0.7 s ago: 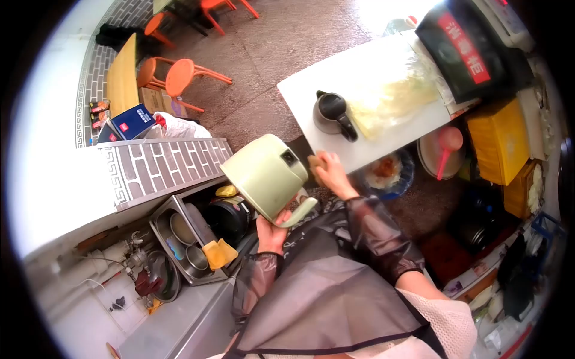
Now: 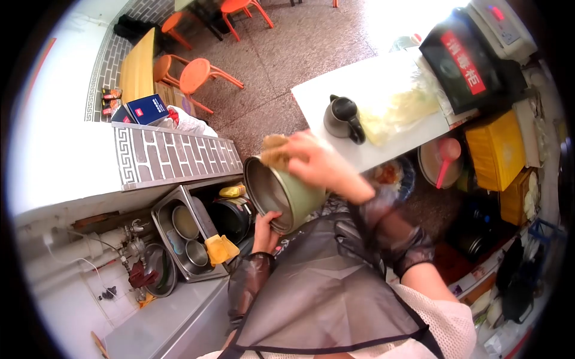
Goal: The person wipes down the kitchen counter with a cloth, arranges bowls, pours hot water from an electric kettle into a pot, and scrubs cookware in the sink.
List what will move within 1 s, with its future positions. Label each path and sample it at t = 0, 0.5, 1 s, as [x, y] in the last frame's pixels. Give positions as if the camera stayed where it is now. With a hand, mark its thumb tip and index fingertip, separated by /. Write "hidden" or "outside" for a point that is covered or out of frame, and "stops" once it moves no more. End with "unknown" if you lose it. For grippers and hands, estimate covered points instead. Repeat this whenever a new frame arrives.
pale green electric pot: [285, 193] [323, 201] [299, 167]
brown cleaning cloth: [275, 152] [325, 154] [349, 156]
left hand: [277, 214]/[279, 205] [294, 213]/[296, 200] [291, 196]/[293, 191]
right hand: [295, 164]/[282, 151] [340, 174]/[329, 176] [360, 151]/[358, 148]

